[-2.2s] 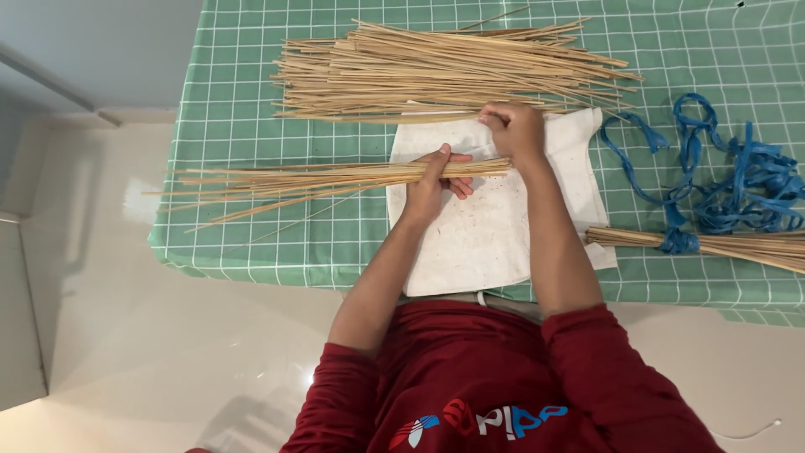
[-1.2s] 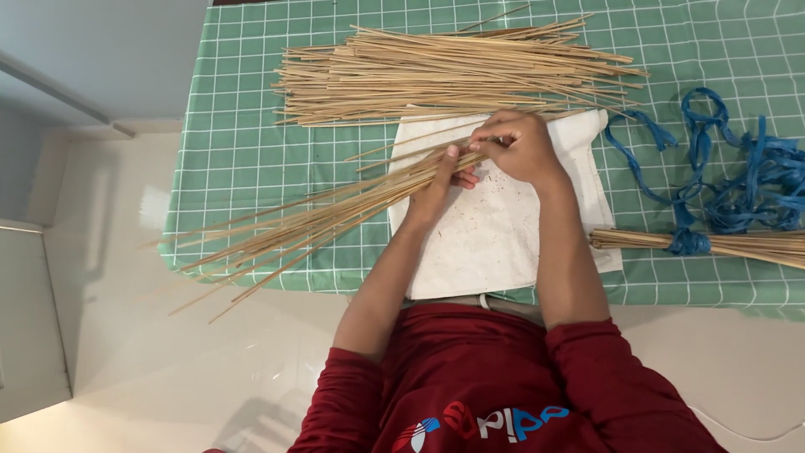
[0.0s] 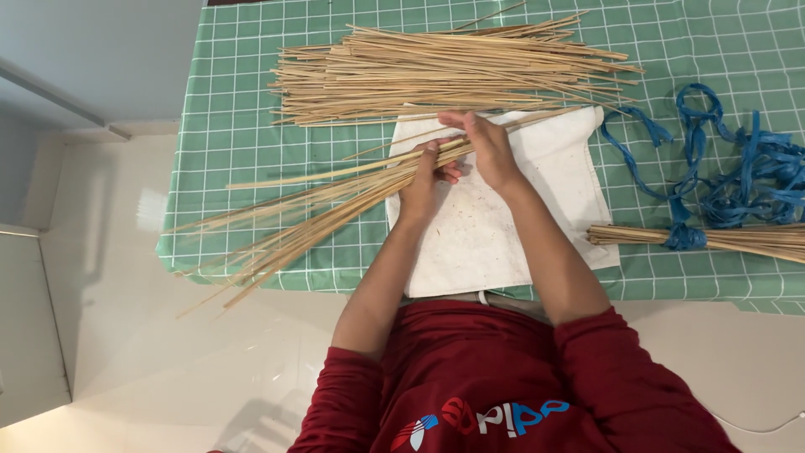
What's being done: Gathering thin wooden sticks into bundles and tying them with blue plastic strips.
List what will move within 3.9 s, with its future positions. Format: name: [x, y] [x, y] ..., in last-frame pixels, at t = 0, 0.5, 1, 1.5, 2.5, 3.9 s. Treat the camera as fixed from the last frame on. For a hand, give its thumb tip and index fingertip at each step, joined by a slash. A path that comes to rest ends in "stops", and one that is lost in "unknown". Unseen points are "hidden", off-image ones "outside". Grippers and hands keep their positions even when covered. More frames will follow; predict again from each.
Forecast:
untied bundle of thin wooden sticks: [356, 195] [356, 193] [358, 189] [350, 176] [348, 182] [345, 186]
right hand: [470, 114]/[442, 114] [459, 116]/[459, 145] [455, 132]/[464, 143] [516, 100]/[518, 85] [486, 140]/[486, 131] [507, 135]/[503, 119]

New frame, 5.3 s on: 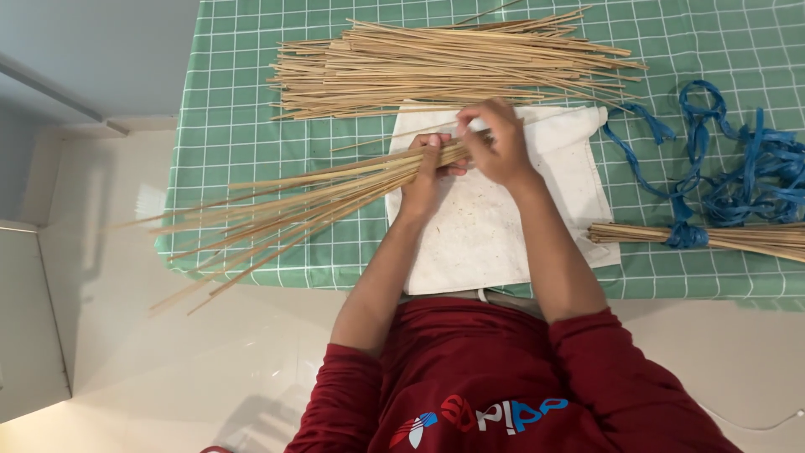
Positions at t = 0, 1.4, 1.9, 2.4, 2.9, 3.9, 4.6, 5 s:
untied bundle of thin wooden sticks: [340, 191] [339, 176] [333, 178] [330, 176] [341, 178] stops
left hand: [434, 137]/[451, 137] [447, 139]/[461, 153] [442, 137]/[458, 152] [442, 135]/[436, 113] [449, 142]/[458, 143] [438, 144]/[456, 158] [439, 139]/[464, 126] [443, 149]/[469, 149]
right hand: [459, 124]/[456, 119] [515, 104]/[523, 93] [514, 99]/[514, 97] [509, 101]/[505, 98] [507, 113]/[489, 114] [476, 140]/[481, 168] [488, 128]/[499, 167] [480, 133]/[487, 160]

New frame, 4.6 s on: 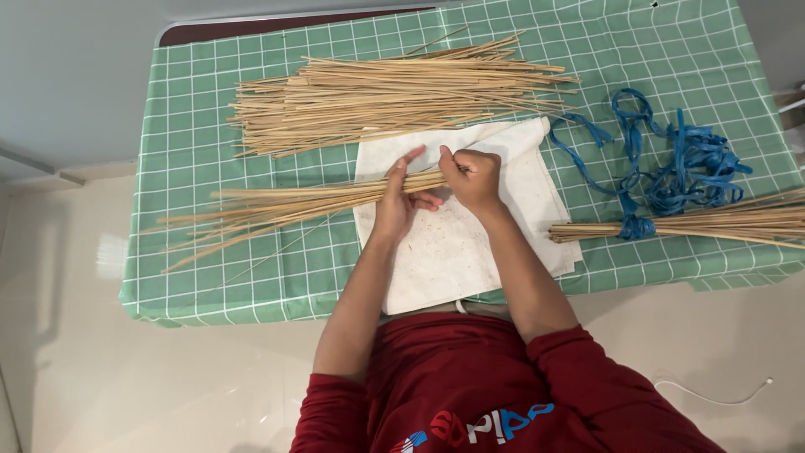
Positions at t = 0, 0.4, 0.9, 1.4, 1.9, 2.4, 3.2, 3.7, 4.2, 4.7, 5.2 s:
untied bundle of thin wooden sticks: [314, 201] [312, 202] [308, 197] [308, 197] [307, 202] [306, 200] [316, 195] [315, 180] [308, 178] [312, 175] [293, 179]
single thin wooden stick: hidden hidden hidden [449, 66] [443, 81] [344, 170] hidden hidden hidden hidden hidden
left hand: [400, 160]/[423, 147] [406, 169]/[431, 167] [404, 169]/[430, 171] [404, 168]/[430, 169] [405, 169]/[426, 154] [409, 172]/[423, 152] [406, 165]/[424, 162] [422, 171]/[431, 172] [415, 166]/[429, 178] [378, 166]/[403, 178] [364, 160]/[376, 196]
right hand: [445, 146]/[460, 181] [439, 152]/[448, 176] [511, 71]/[505, 54] [504, 71]/[502, 66] [497, 97]/[491, 94] [425, 168]/[420, 163] [472, 148]/[467, 140] [442, 159]/[426, 167] [429, 174]/[445, 198] [442, 169]/[456, 194] [425, 182]/[446, 203]

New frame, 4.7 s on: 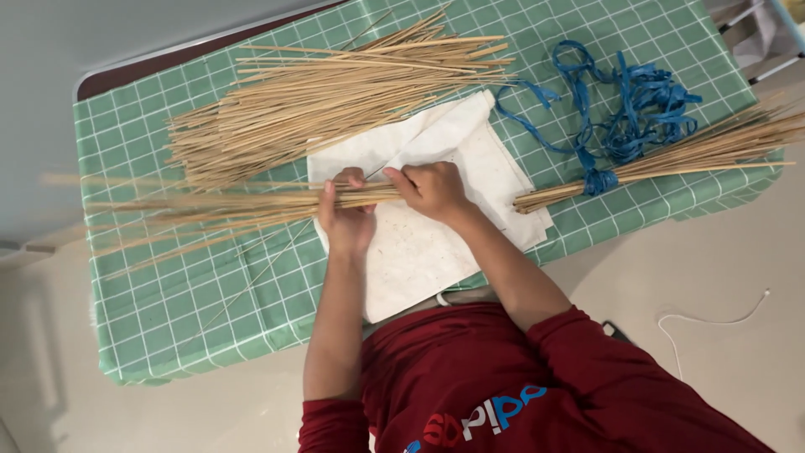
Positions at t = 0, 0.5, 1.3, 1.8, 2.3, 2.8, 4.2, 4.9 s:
untied bundle of thin wooden sticks: [258, 206] [240, 214] [198, 242] [215, 237] [212, 201] [189, 202] [209, 189] [195, 197]
left hand: [325, 181]/[355, 186] [308, 178]/[330, 212] [281, 190]/[301, 230] [340, 192]/[347, 230] [360, 187]/[367, 224] [301, 177]/[340, 221] [350, 190]/[362, 238] [343, 190]/[361, 237]
right hand: [390, 170]/[413, 191] [377, 186]/[405, 202] [466, 151]/[398, 157] [461, 158]/[402, 184] [464, 173]/[392, 180] [402, 203]/[397, 184] [413, 235]/[415, 225] [410, 243]/[414, 220]

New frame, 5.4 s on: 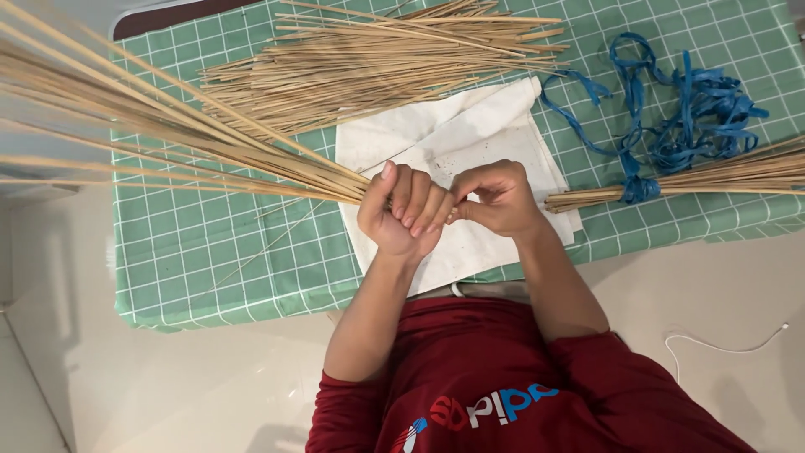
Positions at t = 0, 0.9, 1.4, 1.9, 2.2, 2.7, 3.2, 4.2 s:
untied bundle of thin wooden sticks: [233, 143] [229, 144] [217, 156] [211, 140] [202, 148] [203, 135] [221, 129] [283, 180]
left hand: [390, 165]/[394, 215] [388, 167]/[389, 209] [374, 163]/[377, 210] [346, 153]/[386, 212] [329, 153]/[379, 214] [340, 142]/[394, 202] [356, 132]/[404, 181] [406, 155]/[446, 146]
right hand: [442, 216]/[448, 207] [421, 216]/[437, 202] [422, 214]/[429, 198] [423, 202]/[423, 195] [412, 200]/[419, 194] [446, 196]/[438, 181] [425, 193]/[426, 165] [445, 163]/[444, 158]

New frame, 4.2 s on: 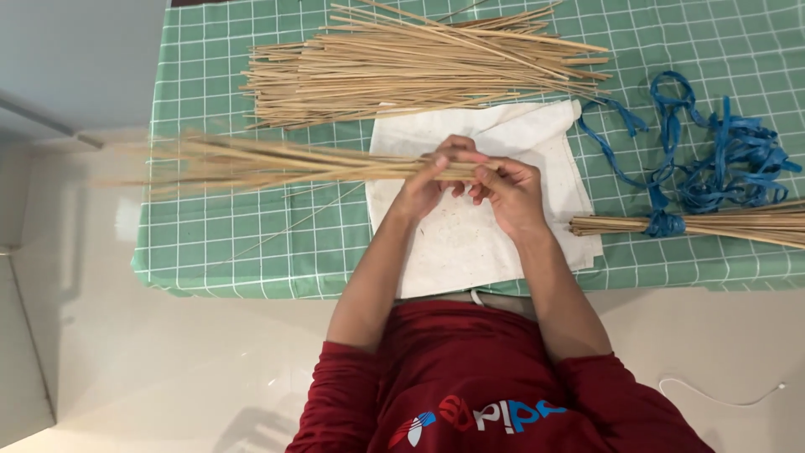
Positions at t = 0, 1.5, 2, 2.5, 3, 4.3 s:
untied bundle of thin wooden sticks: [321, 165] [340, 141] [339, 149] [335, 158] [329, 153] [319, 183]
single thin wooden stick: hidden hidden hidden [435, 44] [411, 38] hidden
left hand: [446, 157]/[483, 155] [429, 127]/[456, 144] [423, 128]/[442, 151] [431, 132]/[446, 122] [432, 130]/[429, 104] [386, 123]/[416, 134]
right hand: [478, 171]/[478, 166] [485, 159]/[480, 153] [492, 148]/[504, 132] [500, 93]/[502, 83] [511, 92]/[501, 89] [558, 110]/[601, 95]

